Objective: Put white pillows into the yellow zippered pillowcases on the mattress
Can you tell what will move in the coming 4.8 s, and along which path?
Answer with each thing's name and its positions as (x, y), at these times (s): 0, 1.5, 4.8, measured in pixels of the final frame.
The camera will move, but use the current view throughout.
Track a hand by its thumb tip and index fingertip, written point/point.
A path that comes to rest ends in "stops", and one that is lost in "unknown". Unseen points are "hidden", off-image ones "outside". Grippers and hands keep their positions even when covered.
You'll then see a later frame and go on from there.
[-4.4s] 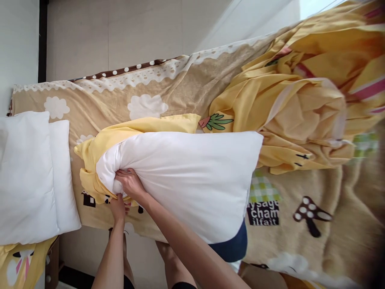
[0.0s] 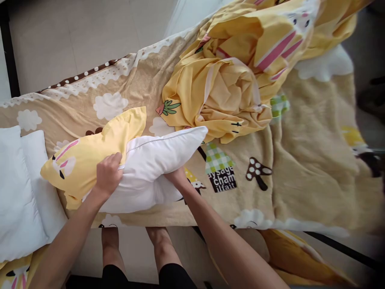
white pillow with navy band: (147, 169) (133, 142) (142, 205)
yellow zippered pillowcase: (90, 157) (69, 170) (122, 179)
left hand: (115, 162)/(119, 163) (102, 202)/(107, 193) (120, 198)/(115, 181)
right hand: (151, 164)/(157, 153) (97, 168)/(98, 172) (116, 203)/(117, 205)

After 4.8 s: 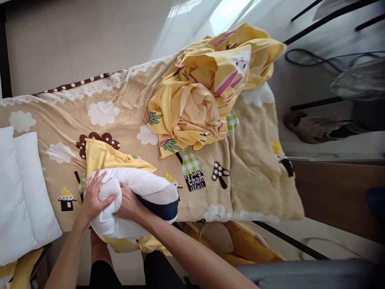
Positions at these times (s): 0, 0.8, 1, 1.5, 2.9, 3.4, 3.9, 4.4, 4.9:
white pillow with navy band: (132, 201) (123, 239) (125, 237) (132, 238) (120, 236) (122, 229) (125, 228) (125, 216) (123, 230)
yellow zippered pillowcase: (108, 159) (108, 159) (108, 159) (108, 159) (112, 180) (107, 180) (109, 181) (113, 174) (120, 180)
left hand: (113, 195)/(108, 180) (85, 222)/(87, 223) (128, 269)/(105, 219) (120, 238)/(117, 226) (92, 195)/(90, 198) (87, 216)/(85, 219) (91, 207)/(94, 215) (90, 197)/(91, 198) (110, 186)/(112, 186)
right hand: (109, 200)/(110, 202) (128, 225)/(128, 224) (129, 229)/(124, 227) (126, 278)/(138, 229) (111, 216)/(107, 210) (117, 203)/(111, 198) (107, 205)/(103, 200) (106, 210)/(104, 193) (130, 227)/(122, 201)

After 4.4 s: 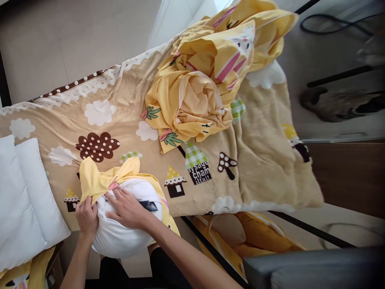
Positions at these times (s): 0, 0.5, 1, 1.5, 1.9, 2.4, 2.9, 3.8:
white pillow with navy band: (126, 217) (124, 231) (110, 203) (114, 204) (104, 184) (113, 188) (119, 195) (104, 207)
yellow zippered pillowcase: (111, 177) (119, 182) (134, 176) (129, 172) (126, 190) (112, 189) (93, 183) (108, 188)
left hand: (91, 199)/(93, 200) (110, 187)/(113, 188) (99, 173)/(104, 171) (106, 177)/(108, 184) (76, 167)/(76, 171) (80, 174)/(79, 173) (92, 190)/(92, 197) (90, 157)/(94, 157)
right hand: (107, 212)/(105, 195) (131, 228)/(122, 202) (117, 175)/(109, 167) (106, 175)/(104, 170) (119, 183)/(114, 170) (94, 184)/(91, 175) (89, 191)/(90, 189) (91, 202)/(89, 190)

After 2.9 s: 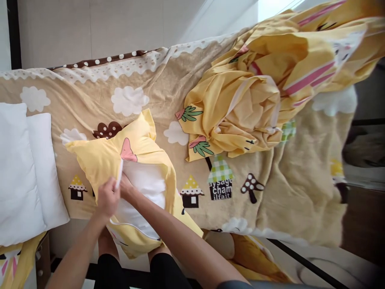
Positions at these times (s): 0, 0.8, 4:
white pillow with navy band: (140, 195) (119, 205) (110, 168)
yellow zippered pillowcase: (129, 181) (139, 188) (122, 184)
left hand: (113, 185)/(112, 193) (118, 147)/(120, 147) (53, 205)/(55, 212)
right hand: (105, 184)/(104, 182) (106, 197)/(104, 182) (200, 189)/(204, 203)

